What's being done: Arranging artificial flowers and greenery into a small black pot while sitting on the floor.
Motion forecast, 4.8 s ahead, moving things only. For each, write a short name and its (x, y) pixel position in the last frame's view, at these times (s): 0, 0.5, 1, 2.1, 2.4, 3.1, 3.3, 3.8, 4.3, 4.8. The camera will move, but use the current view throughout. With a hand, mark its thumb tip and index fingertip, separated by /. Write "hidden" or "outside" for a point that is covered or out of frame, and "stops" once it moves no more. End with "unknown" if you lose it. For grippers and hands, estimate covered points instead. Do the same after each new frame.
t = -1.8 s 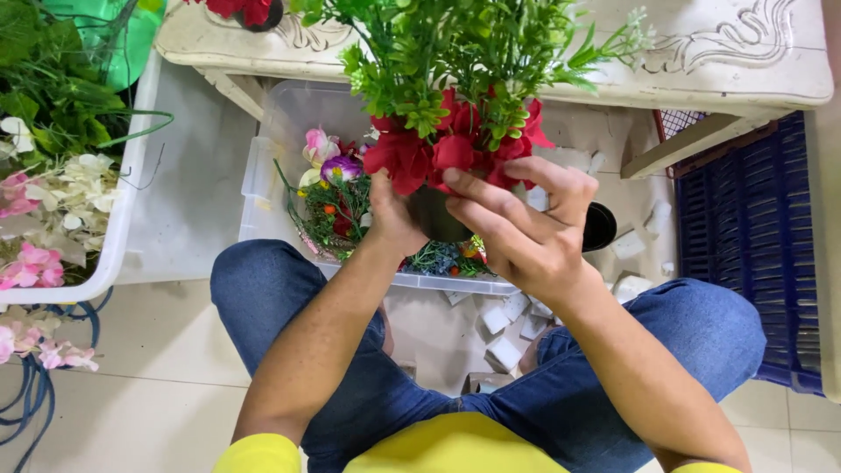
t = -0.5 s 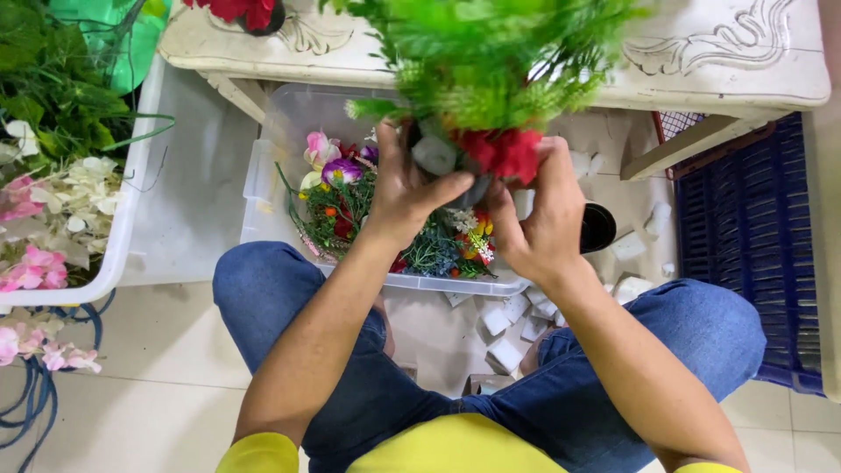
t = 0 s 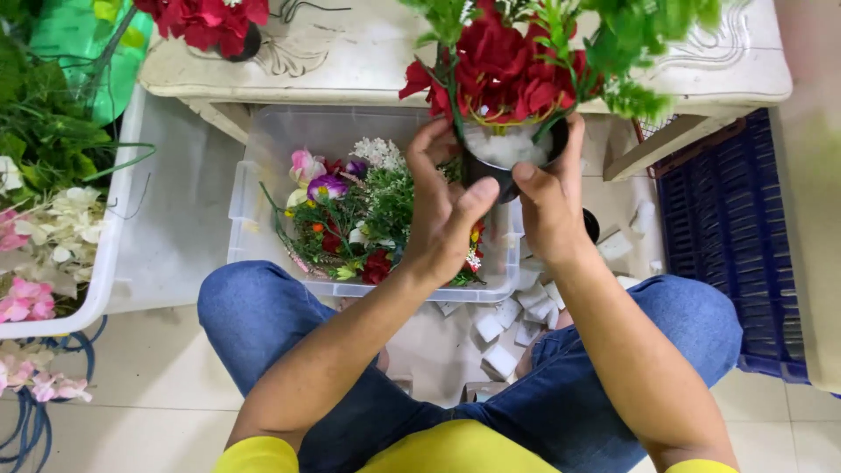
black pot with red flowers and greenery: (510, 105) (487, 113) (468, 122) (377, 108) (373, 107) (373, 111) (373, 109) (368, 102) (375, 95) (370, 102)
cream white artificial rose: hidden hidden hidden hidden hidden hidden hidden (442, 152) (478, 117) (423, 159)
tangle of mixed artificial flowers: (368, 217) (368, 217) (368, 217) (407, 228) (408, 225) stops
left hand: (496, 183)/(444, 117) (503, 136)/(472, 118) (491, 129)/(473, 138) (396, 150)/(390, 106) (393, 150)/(388, 115) (395, 149)/(388, 111) (398, 147)/(388, 106) (391, 141)/(385, 105) (397, 139)/(390, 102) (390, 138)/(380, 96)
right hand: (514, 165)/(543, 98) (505, 125)/(513, 96) (494, 135)/(490, 113) (461, 244)/(457, 232) (441, 241)/(438, 235) (398, 230)/(403, 236) (419, 217)/(421, 205) (449, 182)/(445, 169) (500, 154)/(506, 134) (436, 220)/(435, 202)

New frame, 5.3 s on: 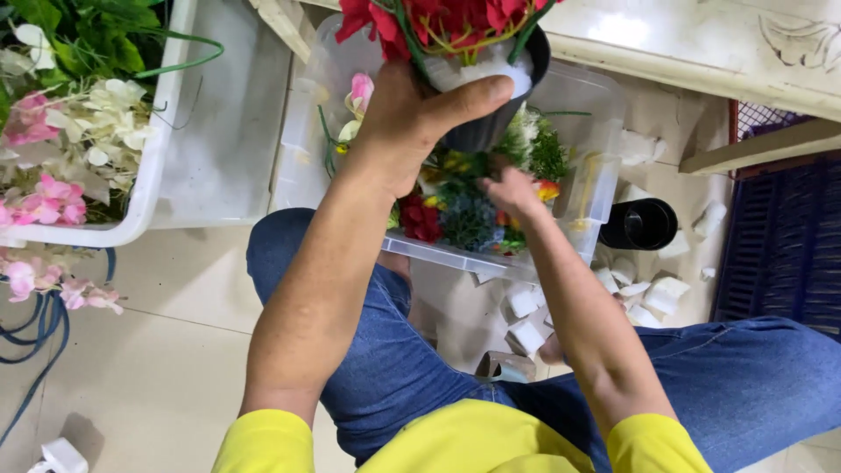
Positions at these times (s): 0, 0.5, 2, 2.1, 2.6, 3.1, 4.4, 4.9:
black pot with red flowers and greenery: (469, 53) (458, 45) (451, 47) (447, 46) (452, 50) (449, 44) (456, 35) (523, 27)
cream white artificial rose: hidden hidden hidden hidden hidden hidden (534, 122) outside
tangle of mixed artificial flowers: (457, 191) (453, 187) (454, 183) (452, 183) (449, 189) (442, 186) (420, 161) (420, 161)
left hand: (494, 103)/(493, 59) (480, 95)/(476, 36) (463, 81)/(458, 24) (462, 83)/(453, 19) (474, 99)/(470, 38) (472, 96)/(468, 36) (481, 84)/(479, 41) (529, 164)/(542, 73)
right hand: (484, 184)/(492, 166) (472, 191)/(481, 159) (510, 177)/(510, 169) (523, 175)/(524, 172) (515, 165)/(509, 159) (515, 164)/(503, 168) (554, 128)/(567, 126) (670, 208)/(702, 191)

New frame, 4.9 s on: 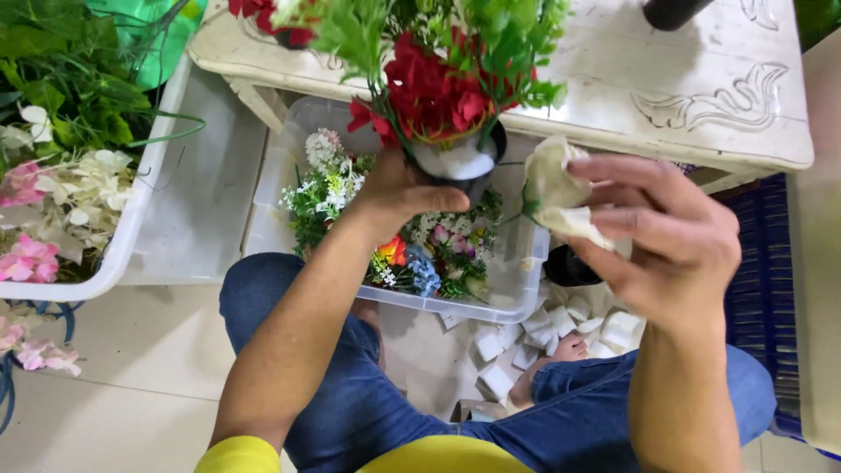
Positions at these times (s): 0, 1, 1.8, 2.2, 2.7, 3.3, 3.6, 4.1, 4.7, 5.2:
black pot with red flowers and greenery: (447, 112) (461, 125) (468, 121) (463, 122) (465, 120) (475, 120) (475, 116) (475, 119) (473, 119) (473, 129)
cream white artificial rose: (560, 191) (548, 197) (513, 168) (503, 167) (501, 163) (504, 170) (507, 163) (503, 167) (503, 161) (491, 175)
left hand: (462, 209)/(467, 142) (486, 209)/(487, 165) (501, 222)/(499, 169) (500, 224)/(494, 160) (499, 225)/(498, 171) (509, 217)/(497, 172) (512, 213)/(498, 184) (513, 215)/(497, 182) (520, 208)/(494, 198) (493, 217)/(491, 174)
right hand: (564, 235)/(578, 220) (538, 245)/(590, 199) (525, 210)/(537, 191) (518, 200)/(517, 189) (519, 200)/(518, 189) (513, 186)/(505, 189) (515, 187)/(514, 191) (510, 190)/(505, 198) (513, 188)/(502, 190) (499, 197)/(491, 198)

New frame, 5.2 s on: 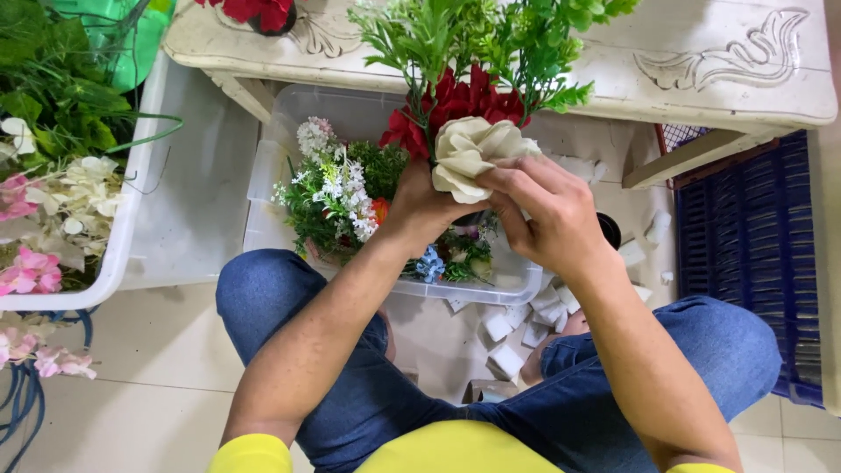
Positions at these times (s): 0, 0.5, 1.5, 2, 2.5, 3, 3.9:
left hand: (486, 199)/(483, 154) (482, 203)/(482, 157) (490, 206)/(488, 173) (489, 202)/(487, 167) (482, 201)/(481, 154) stops
right hand: (488, 180)/(479, 182) (483, 183)/(474, 183) (485, 190)/(473, 170) (460, 204)/(454, 170) (484, 191)/(496, 154) (482, 193)/(482, 155) (483, 194)/(488, 158)

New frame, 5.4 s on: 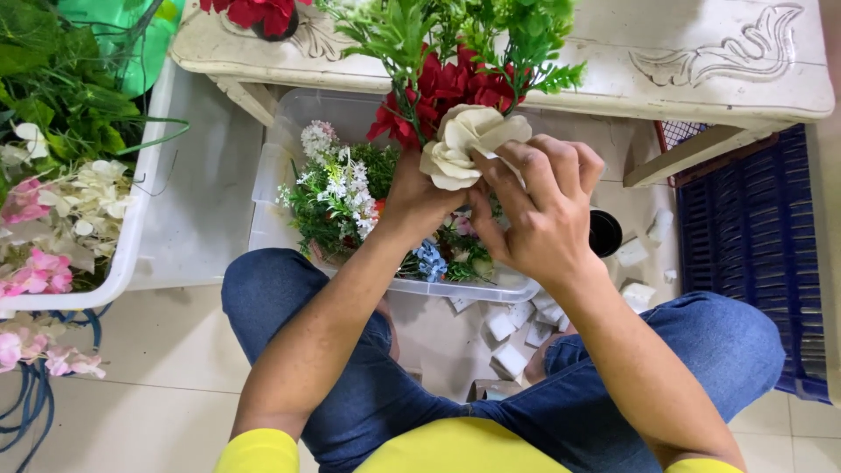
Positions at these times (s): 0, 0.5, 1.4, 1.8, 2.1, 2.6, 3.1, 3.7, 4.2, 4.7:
black pot with red flowers and greenery: (449, 97) (454, 102) (446, 105) (446, 106) (462, 116) (465, 115) (465, 113) (471, 120) (467, 120) (462, 116)
cream white artificial rose: (470, 146) (474, 150) (470, 151) (465, 166) (467, 185) (459, 178) (465, 180) (470, 188) (466, 185) (465, 179)
left hand: (473, 187)/(477, 147) (470, 192)/(476, 160) (472, 192)/(475, 161) (484, 196)/(483, 147) (468, 222)/(479, 163) (464, 217)/(475, 152) (467, 215)/(476, 159) (479, 222)/(480, 172) (471, 217)/(472, 171) (468, 217)/(475, 162)
right hand: (474, 187)/(481, 155) (472, 191)/(481, 151) (474, 191)/(472, 151) (566, 136)/(560, 118) (548, 144)/(572, 113) (536, 184)/(554, 187) (543, 172)/(576, 130) (545, 150)/(545, 154) (550, 156)/(543, 153) (536, 175)/(551, 170)

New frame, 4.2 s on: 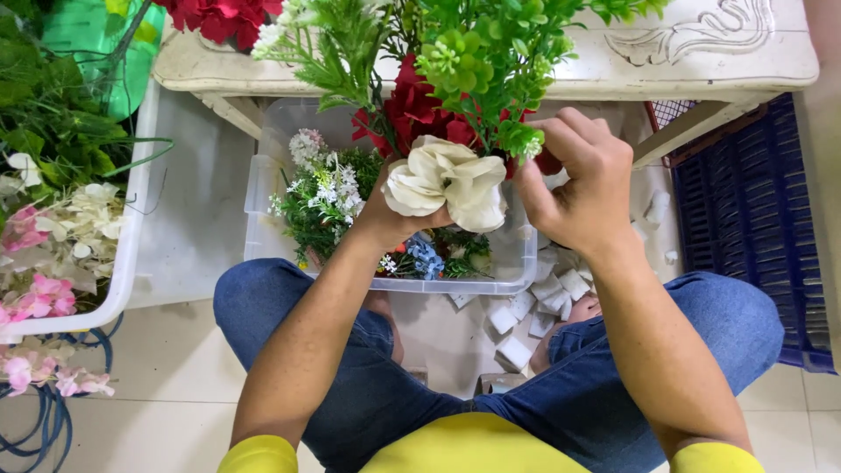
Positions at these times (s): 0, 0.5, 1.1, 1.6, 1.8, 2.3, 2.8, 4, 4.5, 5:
black pot with red flowers and greenery: (440, 118) (435, 115) (435, 110) (434, 111) (431, 110) (430, 104) (422, 98) (563, 35) (560, 75) (545, 78)
cream white artificial rose: (445, 183) (445, 177) (445, 180) (443, 182) (445, 174) (452, 155) (458, 149) hidden hidden hidden
left hand: (452, 215)/(450, 168) (450, 215)/(454, 159) (452, 217)/(456, 157) (454, 214)/(456, 156) (458, 208)/(458, 149) (462, 195)/(457, 154) (464, 190)/(446, 119) (576, 116)/(530, 30) (517, 145)/(525, 78) (512, 158)/(515, 91)
right hand: (522, 148)/(515, 146) (511, 168)/(524, 162) (508, 162)/(528, 157) (524, 157)/(534, 118) (545, 127)/(544, 131) (468, 201)/(456, 162) (497, 168)/(498, 143) (513, 104)/(541, 70) (571, 163)/(539, 140) (565, 157)/(521, 132)

